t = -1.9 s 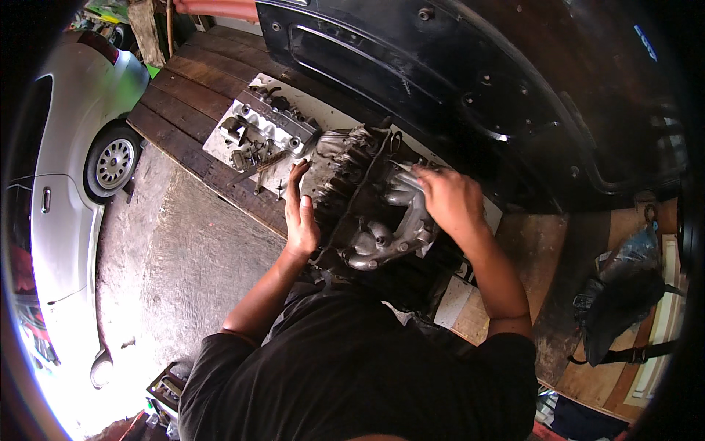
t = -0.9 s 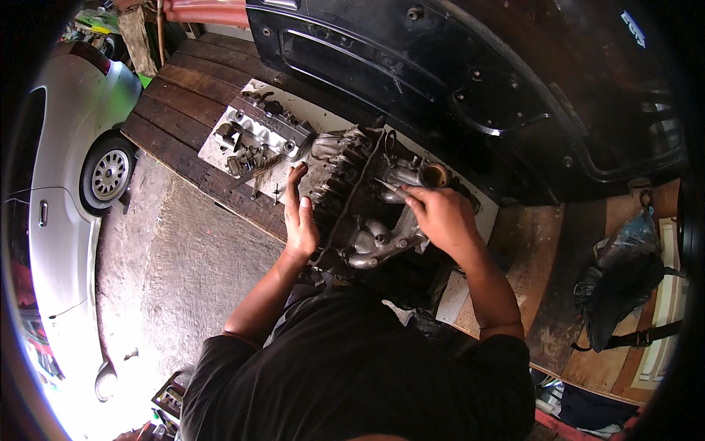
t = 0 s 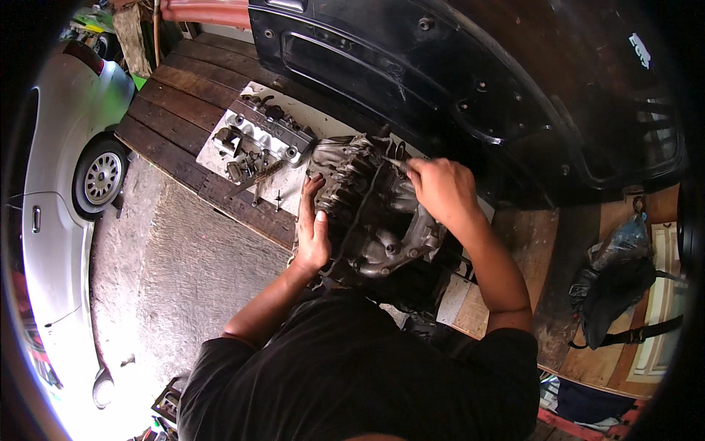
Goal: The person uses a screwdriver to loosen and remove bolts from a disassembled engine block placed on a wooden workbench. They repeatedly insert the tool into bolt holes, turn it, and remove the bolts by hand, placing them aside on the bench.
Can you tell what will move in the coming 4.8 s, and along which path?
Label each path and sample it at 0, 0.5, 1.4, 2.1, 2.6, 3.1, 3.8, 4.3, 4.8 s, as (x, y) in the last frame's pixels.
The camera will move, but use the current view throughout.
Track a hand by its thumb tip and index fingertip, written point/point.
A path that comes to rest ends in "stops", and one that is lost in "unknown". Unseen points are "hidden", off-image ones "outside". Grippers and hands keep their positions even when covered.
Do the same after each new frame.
slim brush-like hand tool with grey handle: (404, 166) (400, 158) (393, 169) (400, 190) (403, 196) (433, 177) (437, 151) (441, 155) (458, 167)
left hand: (322, 211)/(319, 181) (321, 210)/(317, 178) (321, 208)/(315, 177) (320, 209)/(314, 176) (318, 207)/(311, 176) (314, 202)/(305, 175) (349, 206)/(320, 172) (344, 205)/(319, 175) (341, 203)/(323, 176)
right hand: (411, 172)/(414, 168) (405, 150)/(411, 144) (406, 183)/(402, 172) (409, 200)/(408, 187) (409, 209)/(410, 198) (439, 189)/(439, 171) (434, 156)/(433, 147) (436, 160)/(436, 149) (453, 168)/(454, 158)

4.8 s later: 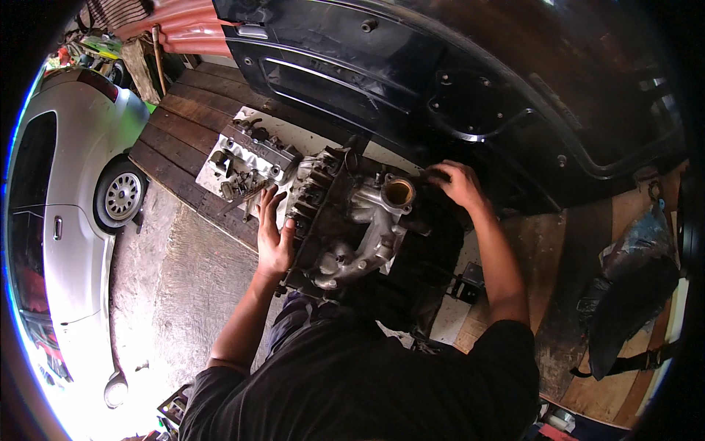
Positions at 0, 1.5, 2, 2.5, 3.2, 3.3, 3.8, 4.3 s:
slim brush-like hand tool with grey handle: (436, 174) (440, 162) (385, 216) (321, 239) (343, 215) (330, 228) (324, 240) (326, 230)
left hand: (293, 218)/(282, 193) (284, 211)/(283, 192) (273, 230)/(275, 208) (263, 249)/(258, 231) (273, 253)/(263, 232) (274, 256)/(264, 233) (259, 270)/(255, 238) (257, 275)/(257, 240)
right hand: (431, 176)/(432, 165) (451, 173)/(449, 160) (397, 222)/(392, 204) (333, 238)/(322, 227) (357, 211)/(345, 203) (345, 225)/(335, 216) (337, 238)/(328, 226) (336, 228)/(329, 216)

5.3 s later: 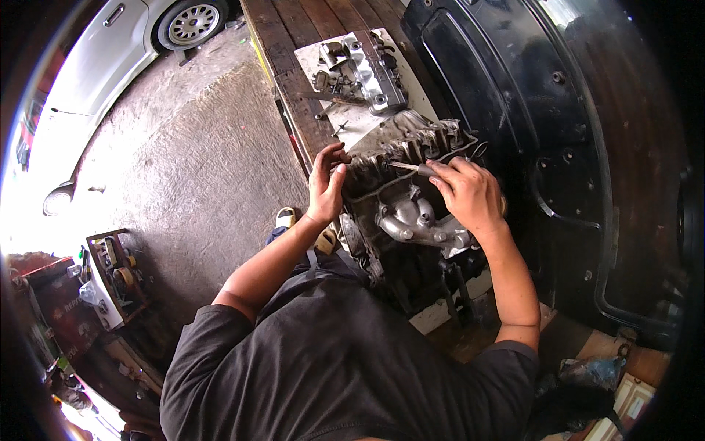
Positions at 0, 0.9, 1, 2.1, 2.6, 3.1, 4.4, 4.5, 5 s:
slim brush-like hand tool with grey handle: (423, 170) (412, 156) (425, 161) (400, 134) (419, 135) (429, 129) (431, 133) (434, 131) (455, 141)
right hand: (436, 181)/(432, 162) (426, 164)/(424, 153) (438, 166)/(435, 153) (414, 132)/(410, 124) (433, 136)/(430, 129) (444, 132)/(441, 125) (442, 140)/(441, 133) (444, 137)/(443, 130) (465, 151)/(464, 141)

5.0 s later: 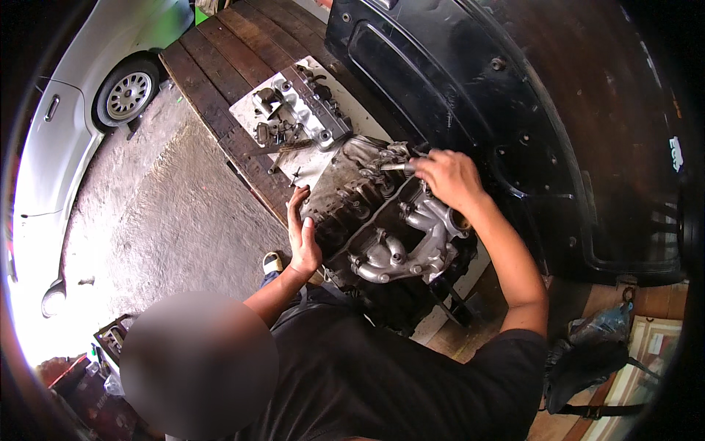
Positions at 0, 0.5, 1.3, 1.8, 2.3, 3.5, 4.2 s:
slim brush-like hand tool with grey handle: (408, 166) (416, 168) (428, 164) (418, 200) (419, 219) (408, 206) (418, 201)
left hand: (311, 219)/(307, 191) (308, 216)/(303, 189) (302, 209)/(296, 185) (294, 206)/(290, 184) (297, 212)/(293, 186) stops
right hand: (420, 174)/(416, 163) (429, 181)/(426, 175) (436, 171)/(437, 159) (422, 206)/(425, 194) (426, 218)/(431, 211) (421, 215)/(425, 202) (422, 210)/(430, 196)

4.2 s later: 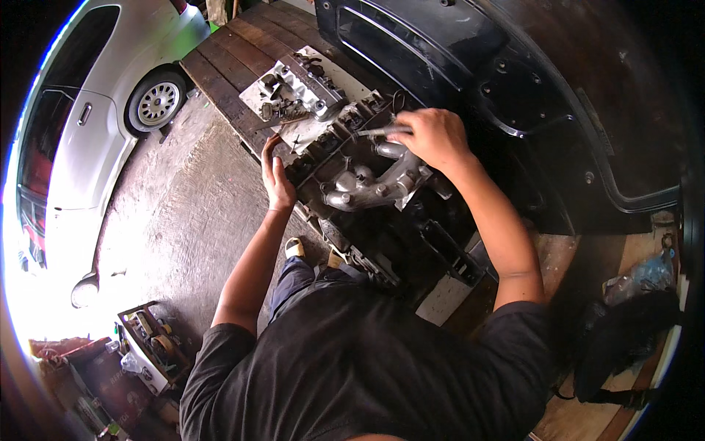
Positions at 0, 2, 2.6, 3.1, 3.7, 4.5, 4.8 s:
slim brush-like hand tool with grey handle: (388, 130) (382, 193) (341, 221) (341, 222) (351, 226) (367, 229) (374, 218)
left hand: (277, 156)/(277, 137) (284, 157)/(285, 139) (273, 162)/(292, 137) (279, 160)/(294, 136) (282, 160)/(290, 134) (314, 176)/(302, 140) (312, 176)/(300, 140)
right hand: (392, 138)/(401, 125) (396, 198)/(387, 184) (354, 249)/(340, 221) (348, 246)/(340, 220) (366, 243)/(353, 225) (376, 248)/(369, 230) (382, 236)/(377, 218)

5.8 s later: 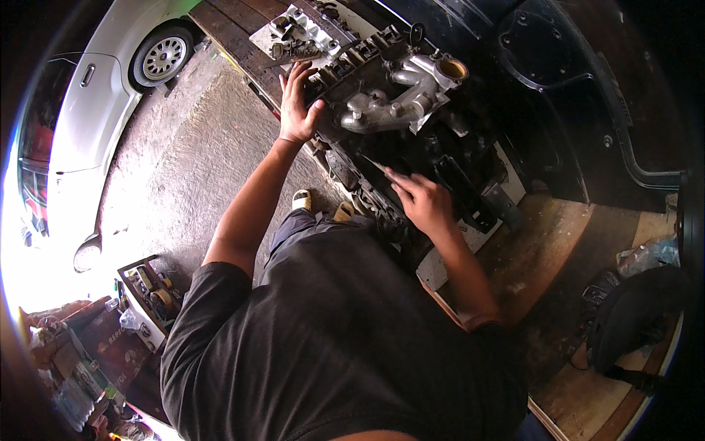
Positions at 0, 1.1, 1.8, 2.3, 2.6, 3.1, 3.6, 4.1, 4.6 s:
slim brush-like hand tool with grey handle: (387, 171) (367, 158) (386, 153) (397, 170) (403, 176) (403, 172) (424, 177) (410, 172) (412, 176)
right hand: (394, 185)/(387, 165) (382, 178)/(371, 158) (393, 171)/(386, 153) (403, 184)/(398, 166) (410, 190)/(408, 174) (414, 188)/(409, 174) (432, 192)/(429, 176) (414, 187)/(412, 171) (413, 187)/(412, 173)

